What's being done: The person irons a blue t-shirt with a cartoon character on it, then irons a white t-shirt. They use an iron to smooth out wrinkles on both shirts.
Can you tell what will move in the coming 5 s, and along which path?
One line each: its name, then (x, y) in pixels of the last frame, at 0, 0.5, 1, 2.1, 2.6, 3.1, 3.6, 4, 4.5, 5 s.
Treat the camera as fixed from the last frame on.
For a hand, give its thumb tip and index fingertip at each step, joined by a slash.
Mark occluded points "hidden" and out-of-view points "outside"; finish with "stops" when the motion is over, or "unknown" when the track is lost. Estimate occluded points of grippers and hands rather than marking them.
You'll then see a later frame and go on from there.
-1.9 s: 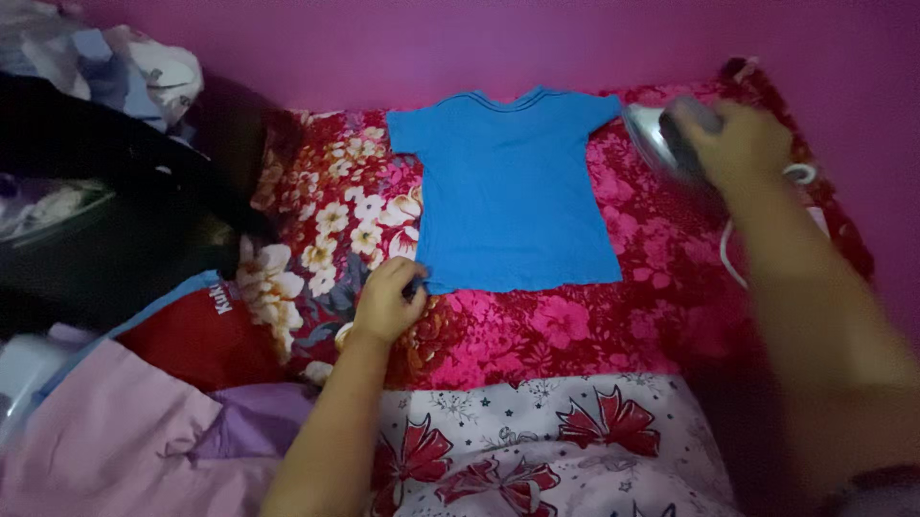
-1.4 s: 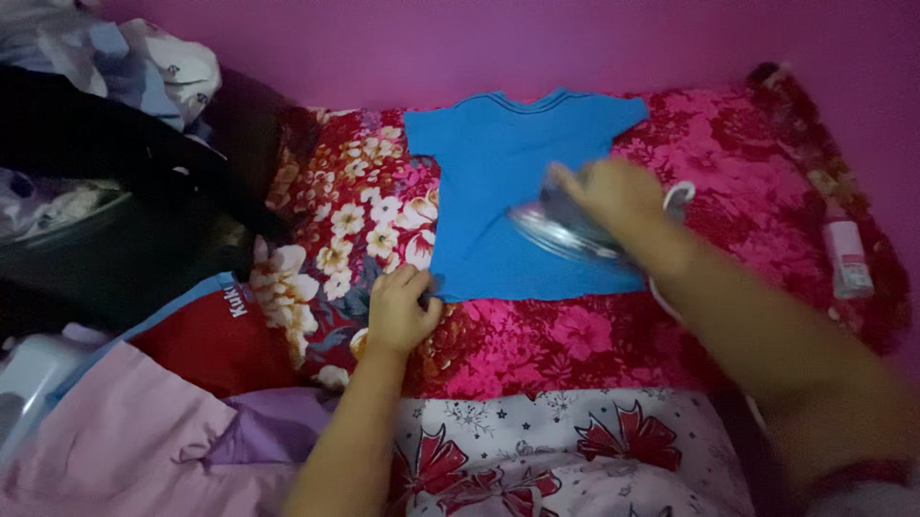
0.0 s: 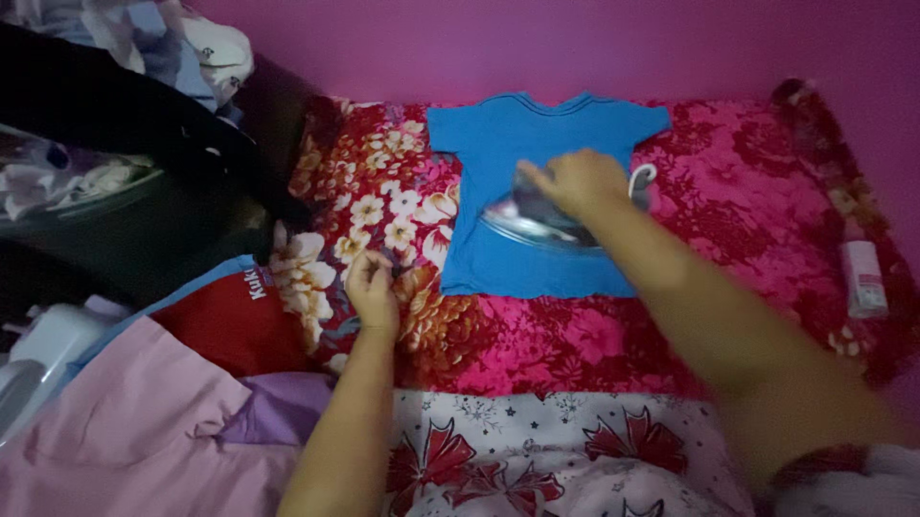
grey and silver clothes iron: (556, 217) (536, 274) (549, 280) (548, 251) (520, 239) (525, 260) (501, 286) (530, 219) (535, 217) (534, 205)
left hand: (385, 266)/(388, 267) (379, 271)/(378, 266) (410, 230)/(408, 233) (416, 191)/(414, 185) (383, 251)/(383, 247) (376, 257)/(377, 254) (375, 256)/(376, 256) (393, 264)/(391, 264) (444, 306)/(444, 292) (435, 306)/(431, 304)
right hand: (522, 170)/(554, 186) (500, 241)/(529, 246) (518, 230)/(554, 253) (513, 208)/(547, 232) (483, 188)/(521, 211) (486, 196)/(523, 221) (458, 242)/(497, 253) (493, 144)/(532, 172) (499, 159)/(536, 183) (494, 155)/(530, 178)

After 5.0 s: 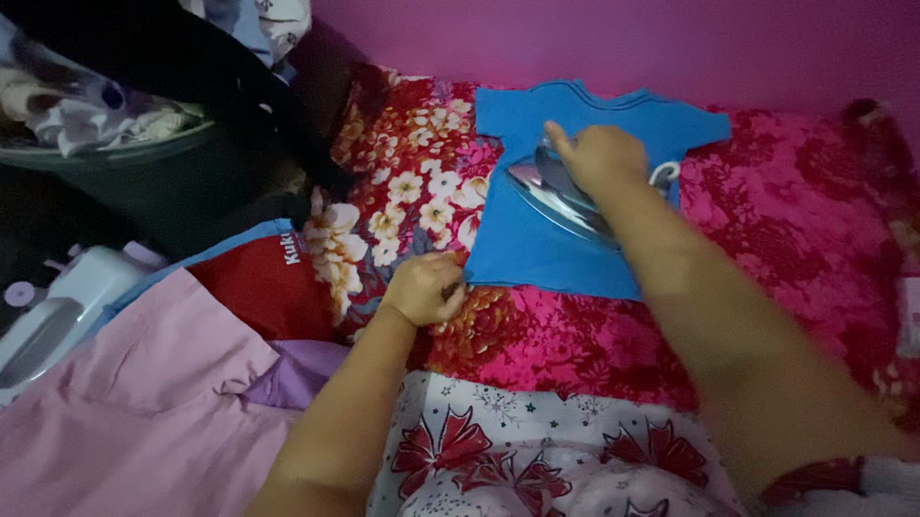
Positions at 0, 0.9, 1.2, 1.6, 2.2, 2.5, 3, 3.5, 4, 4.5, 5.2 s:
grey and silver clothes iron: (575, 194) (544, 264) (635, 243) (681, 299) (633, 278) (650, 213) (667, 267) (829, 189) (859, 193) stops
blue t-shirt: (584, 190) (589, 191) (589, 191) (589, 191) (589, 191) (589, 191) (589, 191) (589, 191) (589, 191) (591, 213) (598, 241)
left hand: (461, 286)/(457, 283) (412, 235)/(408, 245) (441, 247)/(429, 254) (447, 247)/(433, 251) (442, 235)/(434, 243) (442, 235)/(434, 242) (437, 238)/(426, 246) (441, 239)/(430, 243) (464, 240)/(451, 247) (464, 247)/(449, 256) (577, 272)/(575, 223)
right hand: (539, 138)/(572, 166) (502, 218)/(541, 238) (603, 174)/(629, 211) (653, 233)/(673, 264) (593, 217)/(623, 238) (621, 147)/(648, 182) (635, 209)/(655, 234) (810, 176)/(817, 154) (725, 226)/(755, 203) (675, 291)/(673, 306) (601, 291)/(631, 244)

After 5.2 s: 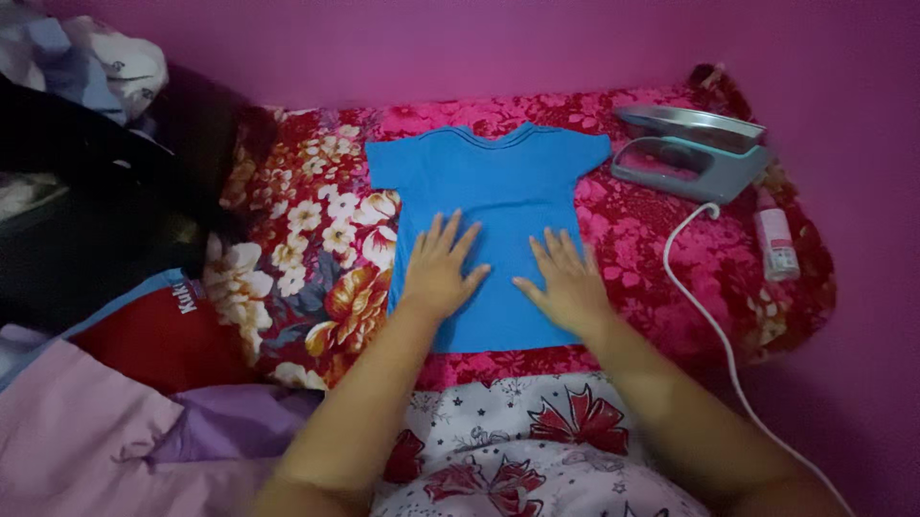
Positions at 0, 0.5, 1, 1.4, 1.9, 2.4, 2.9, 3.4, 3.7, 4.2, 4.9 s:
grey and silver clothes iron: (697, 152) (697, 152) (691, 122) (527, 270) (529, 204) (591, 176) (552, 191) (562, 221) (544, 276) (693, 111) (687, 130)
blue t-shirt: (489, 237) (490, 235) (490, 235) (490, 235) (490, 235) (480, 217) (478, 223) (476, 229) (476, 229) (483, 232) (500, 220)
left hand: (487, 269)/(476, 223) (434, 276)/(405, 235) (405, 271)/(387, 246) (378, 262)/(365, 250) (408, 273)/(382, 249) (395, 292)/(379, 292) (389, 287)/(378, 266) (376, 279)/(366, 273) (375, 272)/(362, 269) (382, 276)/(369, 265) (464, 303)/(477, 280)
right hand: (516, 282)/(534, 232) (631, 187)/(640, 163) (635, 133)/(648, 104) (497, 231)/(521, 240) (511, 163)/(534, 176) (584, 115)/(601, 142) (545, 137)/(565, 174) (552, 162)/(578, 197) (531, 242)/(550, 245) (663, 138)/(652, 110) (474, 312)/(489, 279)

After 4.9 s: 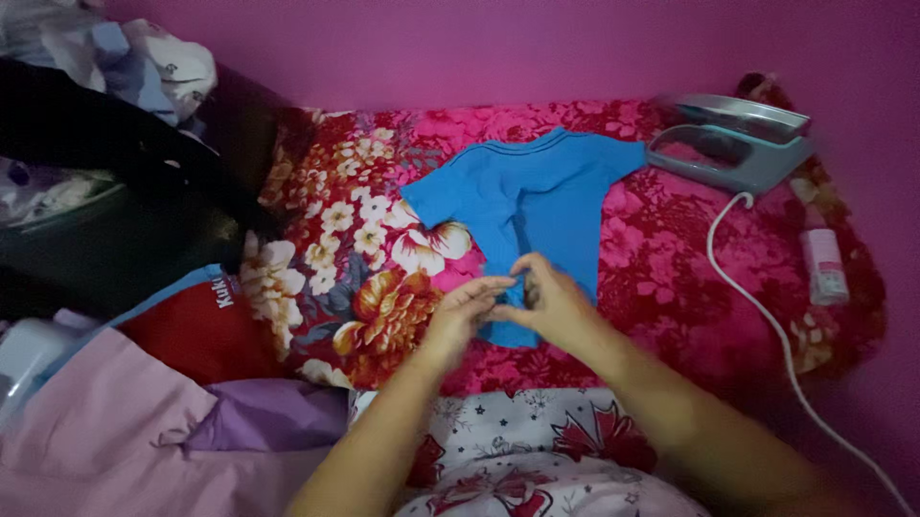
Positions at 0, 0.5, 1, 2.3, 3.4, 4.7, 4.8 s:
grey and silver clothes iron: (735, 142) (735, 142) (735, 142) (735, 142) (631, 197) (476, 241) (473, 251)
blue t-shirt: (535, 223) (572, 264) (527, 282) (510, 199) stops
left hand: (492, 303)/(507, 281) (449, 272)/(459, 246) (308, 199)/(308, 191) (408, 306)/(410, 304) (403, 259)/(390, 261) (370, 248)/(366, 246) (371, 247)/(368, 245)
right hand: (502, 313)/(519, 281) (621, 336)/(610, 322) (732, 230)/(721, 218) (655, 265)/(637, 250) (634, 117)/(644, 142) (450, 177)/(477, 202) (444, 196)/(474, 215)

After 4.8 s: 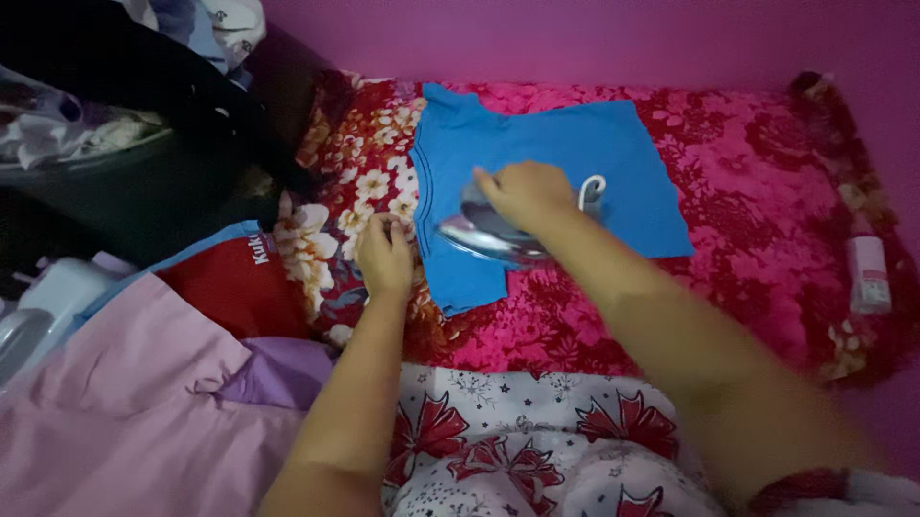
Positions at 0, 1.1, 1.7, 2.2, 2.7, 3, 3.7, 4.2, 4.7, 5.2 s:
grey and silver clothes iron: (510, 230) (575, 209) (517, 206) (506, 221) (510, 223) (500, 212) (550, 214) (631, 206) (544, 206) (502, 201)
left hand: (396, 224)/(393, 222) (415, 234)/(402, 229) (404, 231)/(397, 231) (384, 230)/(381, 226) (381, 230)/(380, 226) (380, 232)/(379, 224) (386, 231)/(382, 226) (401, 232)/(395, 233) (394, 227)/(388, 224) (382, 227)/(377, 219)
right hand: (475, 176)/(502, 197) (552, 152)/(573, 173) (492, 140)/(517, 169) (489, 160)/(509, 181) (499, 169)/(519, 185) (486, 148)/(501, 164) (541, 146)/(558, 168) (635, 138)/(650, 166) (539, 153)/(553, 163) (488, 140)/(504, 163)

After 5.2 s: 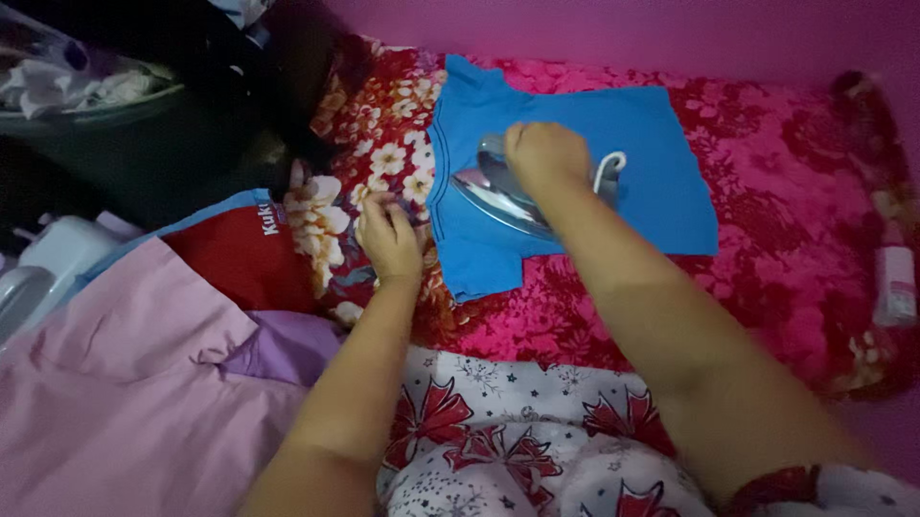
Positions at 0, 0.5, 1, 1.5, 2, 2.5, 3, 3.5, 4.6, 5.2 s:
grey and silver clothes iron: (525, 190) (591, 206) (657, 203) (550, 207) (527, 197) (590, 212) (677, 203) (586, 191) (526, 151) (719, 157)
left hand: (395, 205)/(390, 196) (413, 215)/(406, 209) (414, 211)/(405, 206) (409, 210)/(401, 201) (402, 209)/(396, 201) (415, 214)/(409, 214) (412, 210)/(406, 210) (424, 210)/(414, 216) (424, 205)/(416, 222) (435, 214)/(422, 217)
right hand: (514, 123)/(528, 148) (593, 139)/(605, 163) (666, 146)/(677, 166) (536, 153)/(551, 165) (515, 128)/(532, 153) (586, 147)/(600, 167) (691, 141)/(701, 154) (586, 142)/(596, 151) (512, 84)/(523, 106) (743, 82)/(750, 104)

